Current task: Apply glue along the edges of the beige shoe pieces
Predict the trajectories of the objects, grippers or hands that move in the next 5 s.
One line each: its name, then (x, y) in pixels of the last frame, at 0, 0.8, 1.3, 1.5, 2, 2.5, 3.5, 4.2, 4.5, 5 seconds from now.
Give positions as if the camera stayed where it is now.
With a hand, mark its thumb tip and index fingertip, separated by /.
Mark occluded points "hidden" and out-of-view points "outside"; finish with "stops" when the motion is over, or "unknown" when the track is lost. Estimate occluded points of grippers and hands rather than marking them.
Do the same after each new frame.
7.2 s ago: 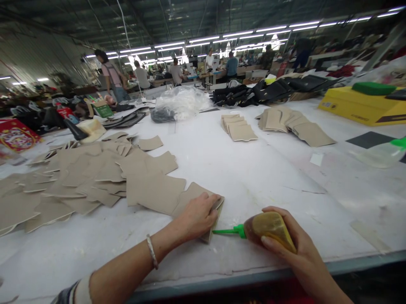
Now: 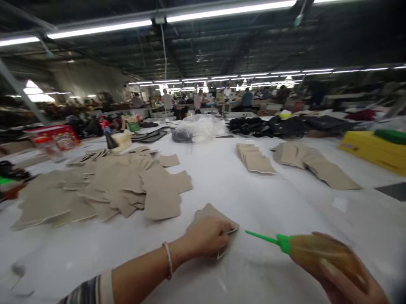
amber glue bottle with green nozzle: hidden (280, 244) (282, 238) (282, 242) (283, 241) (281, 264) (280, 266) (283, 253) (286, 253) (289, 247)
left hand: (223, 235)/(237, 233) (223, 235)/(236, 232) (225, 236)/(234, 238) (226, 237)/(235, 237) (226, 240)/(235, 232) (227, 240)/(233, 232) (229, 241)/(233, 229) (227, 236)/(236, 228) stops

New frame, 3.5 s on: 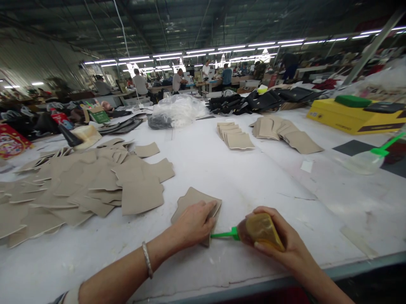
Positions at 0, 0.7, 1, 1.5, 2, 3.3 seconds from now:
amber glue bottle with green nozzle: (258, 231) (261, 219) (264, 218) (266, 212) (264, 213) (261, 226)
right hand: (255, 237)/(257, 213) (256, 225)/(261, 204) (257, 220)/(264, 201) (258, 219)/(266, 200) (259, 218)/(266, 201) (257, 228)/(263, 210)

